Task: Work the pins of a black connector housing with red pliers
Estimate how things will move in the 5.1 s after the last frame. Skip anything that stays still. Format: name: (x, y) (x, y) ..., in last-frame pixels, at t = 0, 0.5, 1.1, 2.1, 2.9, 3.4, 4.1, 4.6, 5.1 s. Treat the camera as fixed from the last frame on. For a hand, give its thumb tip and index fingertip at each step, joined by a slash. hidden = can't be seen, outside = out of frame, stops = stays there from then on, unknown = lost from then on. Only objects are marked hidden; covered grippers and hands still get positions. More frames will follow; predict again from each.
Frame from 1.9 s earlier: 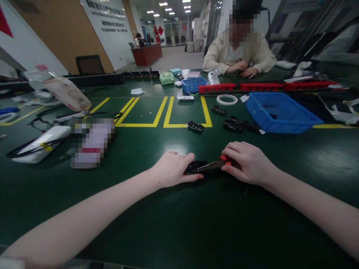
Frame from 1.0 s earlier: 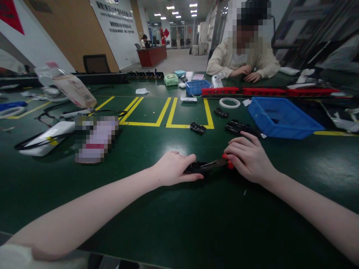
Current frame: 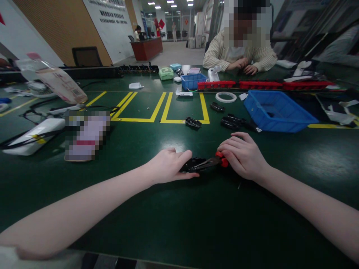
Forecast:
red-handled needle-nose pliers: (220, 158) (220, 158) (221, 157) (221, 158) (222, 149) (222, 151) (218, 157) (219, 154) (233, 155)
right hand: (223, 151)/(218, 155) (222, 149)/(218, 154) (222, 150)/(219, 155) (222, 151)/(219, 155) (223, 144)/(222, 142) (219, 152)/(224, 146) (217, 165)/(217, 150) (228, 169)/(229, 146) (240, 167)/(241, 144)

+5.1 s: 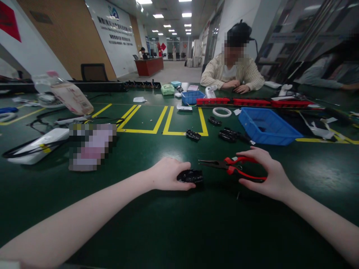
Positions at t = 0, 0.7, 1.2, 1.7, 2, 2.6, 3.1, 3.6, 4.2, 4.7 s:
red-handled needle-nose pliers: (230, 166) (224, 179) (225, 179) (225, 179) (226, 179) (224, 177) (224, 180) (224, 178) stops
right hand: (237, 177)/(236, 155) (236, 189)/(231, 167) (237, 188)/(233, 170) (237, 189)/(233, 170) (238, 188)/(233, 169) (236, 188)/(232, 169) (237, 192)/(233, 169) (237, 190)/(234, 166) (236, 188)/(232, 169) (234, 184)/(229, 170)

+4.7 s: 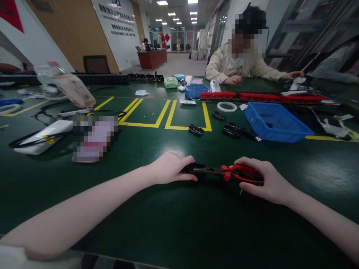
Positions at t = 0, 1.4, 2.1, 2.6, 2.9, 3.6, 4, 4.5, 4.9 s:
right hand: (238, 181)/(232, 167) (240, 184)/(237, 165) (240, 183)/(237, 163) (243, 184)/(239, 165) (240, 184)/(237, 165) (242, 187)/(239, 165) (239, 185)/(237, 163) (238, 181)/(230, 161) unknown

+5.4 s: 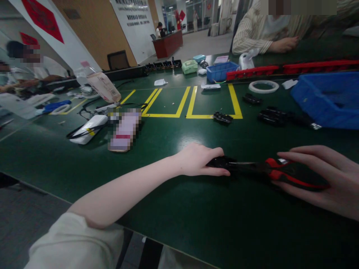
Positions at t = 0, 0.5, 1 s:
right hand: (282, 179)/(280, 155) (281, 186)/(273, 158) (276, 184)/(270, 160)

